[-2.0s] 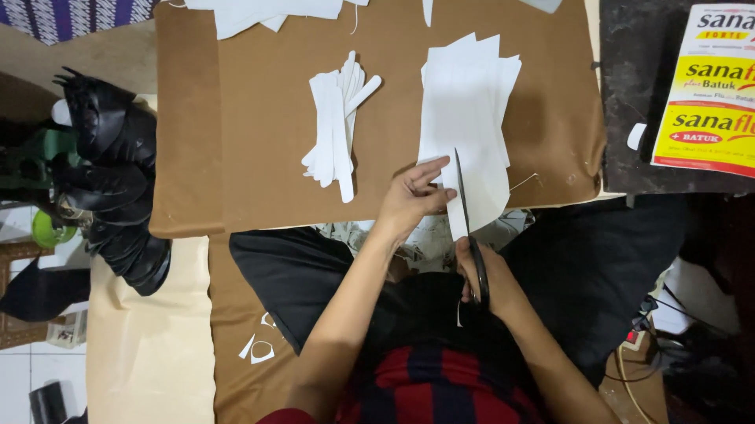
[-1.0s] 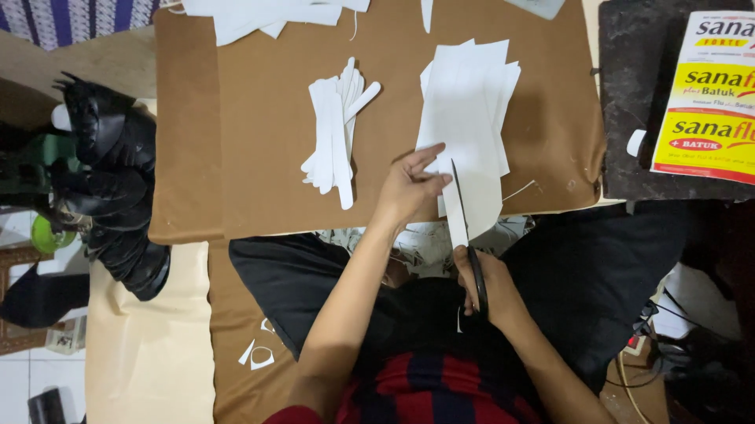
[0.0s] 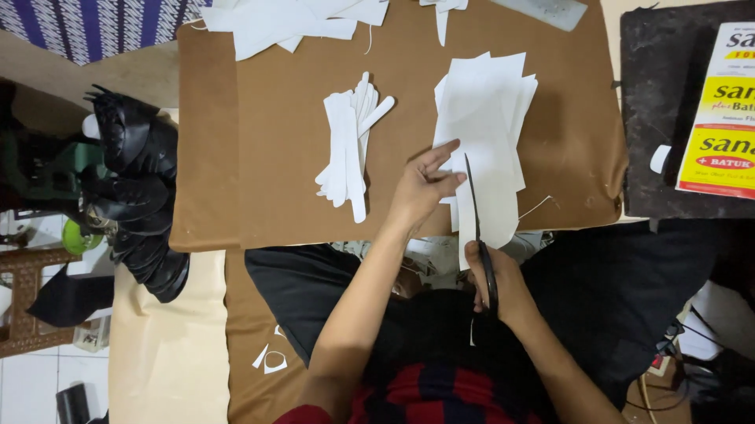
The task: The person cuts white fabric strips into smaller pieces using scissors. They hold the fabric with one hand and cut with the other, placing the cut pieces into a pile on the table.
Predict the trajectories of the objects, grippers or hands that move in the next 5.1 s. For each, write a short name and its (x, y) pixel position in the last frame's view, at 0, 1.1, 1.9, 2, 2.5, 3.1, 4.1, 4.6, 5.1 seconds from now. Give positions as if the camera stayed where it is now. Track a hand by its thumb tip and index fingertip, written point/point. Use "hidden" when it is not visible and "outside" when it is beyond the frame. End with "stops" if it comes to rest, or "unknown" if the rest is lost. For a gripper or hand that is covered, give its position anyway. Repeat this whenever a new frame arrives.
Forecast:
large black scissors: (479, 238) (483, 206) (491, 201) (493, 201) (499, 210) (501, 208) (491, 223) stops
white fabric sheet: (487, 171) (501, 147) (526, 139) (530, 144) (516, 182) (521, 175) (507, 197) (501, 194) (491, 184)
narrow white fabric strip: (466, 218) (465, 196) (457, 188) (463, 172) (467, 150) (460, 142) (467, 156) (463, 160) (460, 150)
left hand: (466, 176)/(455, 143) (469, 186)/(461, 141) (481, 146)/(477, 153) (474, 147)/(471, 154) (470, 150)/(468, 152) (472, 158)/(462, 141) (470, 162)/(455, 142) (466, 159)/(451, 129) (466, 161)/(461, 131)
right hand: (467, 233)/(468, 281) (481, 210)/(471, 245) (502, 219)/(476, 243) (504, 219)/(478, 244) (511, 230)/(492, 260) (511, 226)/(482, 264) (489, 248)/(478, 276) (487, 256)/(488, 280) (483, 261)/(492, 278)

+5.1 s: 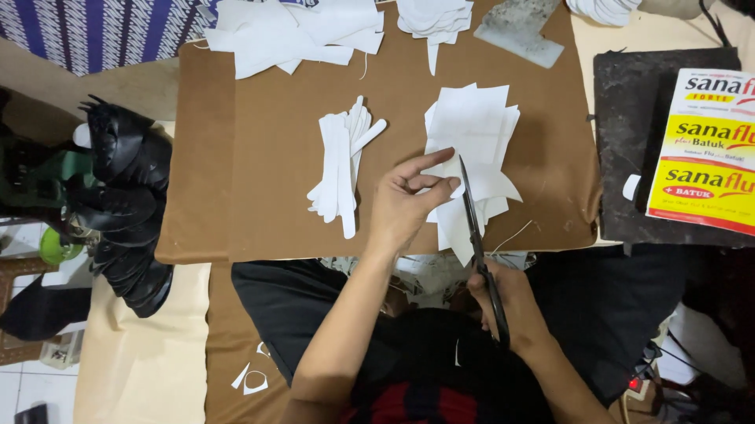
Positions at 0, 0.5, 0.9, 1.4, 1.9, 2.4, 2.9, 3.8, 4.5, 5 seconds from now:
large black scissors: (477, 245) (479, 247) (481, 247) (481, 247) (482, 246) (483, 246) (486, 246) (488, 245) stops
white fabric sheet: (479, 203) (478, 205) (475, 205) (466, 207) (451, 220) stops
narrow white fabric strip: (451, 171) (460, 167) (456, 153) (457, 161) (463, 170) (464, 169) (469, 181) (472, 202) (472, 214) (477, 222)
left hand: (456, 181)/(452, 153) (468, 192)/(458, 144) (470, 197)/(466, 166) (469, 200)/(461, 144) (468, 193)/(458, 137) (469, 193)/(460, 137) (473, 191)/(467, 138) (475, 196)/(467, 140) (477, 204)/(478, 156) (478, 209)/(451, 133)
right hand: (470, 277)/(478, 296) (479, 281)/(469, 288) (486, 283)/(473, 290) (477, 282)/(478, 296) (480, 284)/(474, 286) (474, 274)/(474, 286) (468, 266)/(471, 276) (481, 286)/(463, 267) (474, 278)/(471, 280) (479, 272)/(476, 278)

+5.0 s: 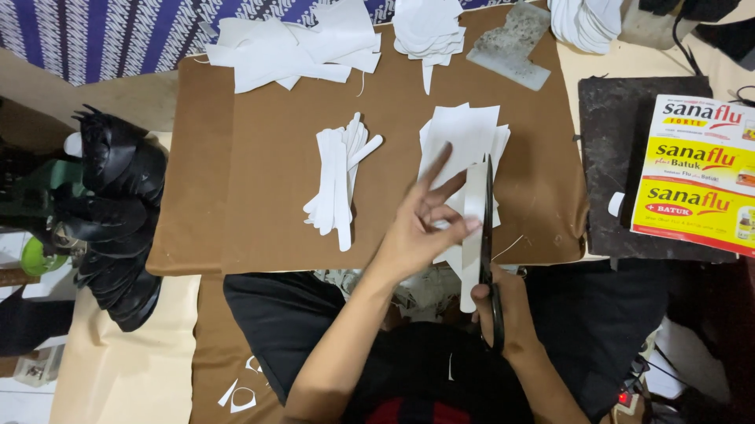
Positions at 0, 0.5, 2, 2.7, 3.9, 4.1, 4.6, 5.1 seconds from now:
large black scissors: (487, 258) (486, 255) (492, 252) (494, 200) (529, 217) (525, 216) (555, 226) (574, 202)
white fabric sheet: (455, 244) (455, 244) (455, 244) (455, 244) (468, 226) (454, 215) (468, 238) (495, 246)
narrow white fabric strip: (473, 236) (466, 236) (455, 194) (351, 193) (341, 193) stops
left hand: (475, 223)/(448, 150) (480, 202)/(463, 218) (471, 202)/(467, 201) (355, 183)/(353, 168) (446, 222)/(465, 190) (429, 179)/(431, 182) (412, 199)/(404, 184) (461, 256)/(457, 221)
right hand: (474, 285)/(470, 291) (495, 304)/(465, 290) (508, 281)/(483, 296) (489, 226)/(506, 227) (485, 232)/(505, 233) (476, 236)/(503, 228) (486, 238)/(523, 243) (505, 224)/(540, 220)

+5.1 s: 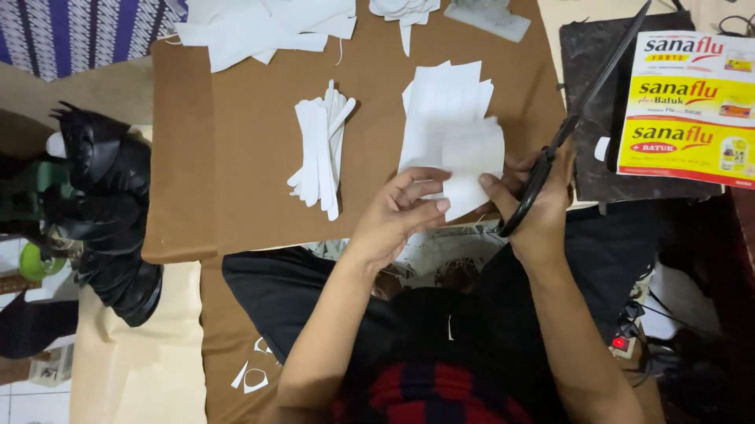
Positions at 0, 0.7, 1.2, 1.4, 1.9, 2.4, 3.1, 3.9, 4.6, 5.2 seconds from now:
large black scissors: (557, 141) (473, 243) (473, 237) (468, 235) (468, 235) (470, 235) (467, 237) (467, 239) (470, 238) (473, 236)
white fabric sheet: (470, 171) (454, 125) (458, 142) stops
narrow white fabric strip: hidden hidden hidden hidden hidden hidden (447, 194) (444, 196) (448, 200) (454, 210)
left hand: (448, 206)/(443, 174) (445, 164)/(439, 119) (450, 180)/(441, 133) (444, 181)/(437, 137) (446, 183)/(439, 138) (450, 182)/(444, 139) (448, 183)/(445, 134) (440, 172)/(434, 119) (450, 186)/(445, 134) (452, 180)/(443, 129)
right hand: (490, 172)/(524, 164) (459, 274)/(450, 258) (479, 273)/(451, 265) (468, 269)/(453, 266) (462, 261)/(456, 273) (465, 263)/(464, 280) (465, 271)/(463, 286) (458, 268)/(464, 289) (463, 264)/(466, 285) (463, 262)/(459, 271)

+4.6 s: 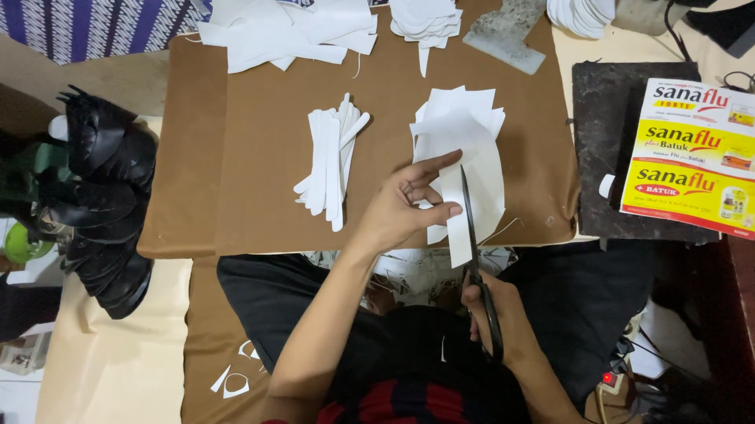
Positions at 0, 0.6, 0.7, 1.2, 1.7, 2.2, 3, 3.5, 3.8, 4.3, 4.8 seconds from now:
large black scissors: (474, 263) (477, 261) (478, 259) (477, 259) (477, 251) (475, 246) (482, 233) (488, 228) (488, 225) (489, 232) (491, 243)
white fabric sheet: (470, 177) (473, 175) (476, 175) (474, 167) (474, 152) (473, 148) (492, 145) (513, 154) (516, 159) (513, 178) (509, 199)
narrow white fabric strip: (457, 224) (462, 234) (463, 236) (462, 232) (462, 229) (460, 225) (463, 221) (477, 200) (465, 201) (461, 179) (461, 168)
left hand: (460, 210)/(459, 158) (463, 204)/(458, 153) (464, 209)/(459, 155) (464, 210)/(459, 161) (462, 200)/(455, 152) (460, 196)/(458, 185) (461, 202)/(457, 170) (486, 174)/(455, 199) (477, 173)/(463, 188) (470, 169)/(465, 176) (464, 169)/(460, 183)
right hand: (467, 288)/(467, 309) (467, 287)/(459, 294) (471, 287)/(452, 278) (460, 282)/(461, 297) (471, 279)/(453, 271) (468, 270)/(452, 272) (479, 259)/(469, 284) (487, 252)/(465, 270) (491, 253)/(463, 265) (499, 261)/(468, 278) (505, 285)/(482, 298)

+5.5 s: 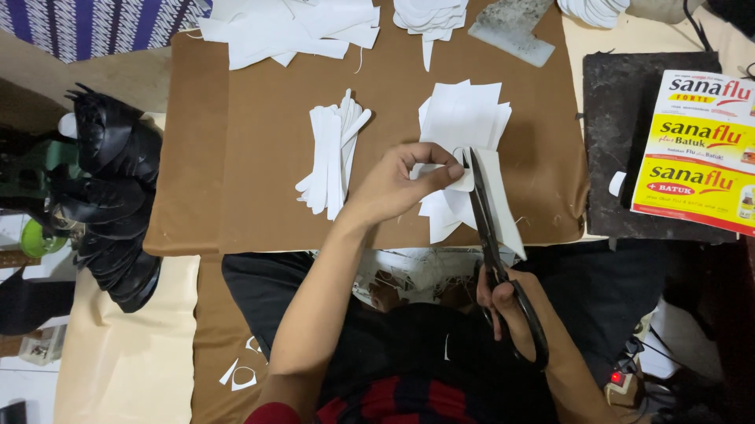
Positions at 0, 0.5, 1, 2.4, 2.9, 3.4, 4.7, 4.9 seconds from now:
large black scissors: (493, 252) (480, 243) (481, 243) (479, 245) (479, 240) (482, 243) (486, 236) (486, 234)
white fabric sheet: (495, 203) (487, 184) (488, 190) (482, 198) (484, 202) (487, 204) (494, 198) (495, 197)
narrow white fabric strip: (460, 177) (463, 167) (461, 175) (452, 157) (457, 164) (457, 128) (467, 156) (466, 154)
left hand: (460, 170)/(458, 177) (459, 166)/(454, 157) (466, 181)/(448, 158) (460, 176)/(453, 129) (461, 186)/(459, 135) (465, 176)/(460, 123) (476, 191)/(469, 130) (473, 191)/(470, 133)
right hand: (504, 291)/(483, 309) (482, 280)/(463, 293) (478, 277)/(466, 292) (476, 280)/(475, 291) (475, 271)/(472, 284) (463, 265)/(469, 283) (481, 271)/(473, 277) (482, 276)/(476, 281)

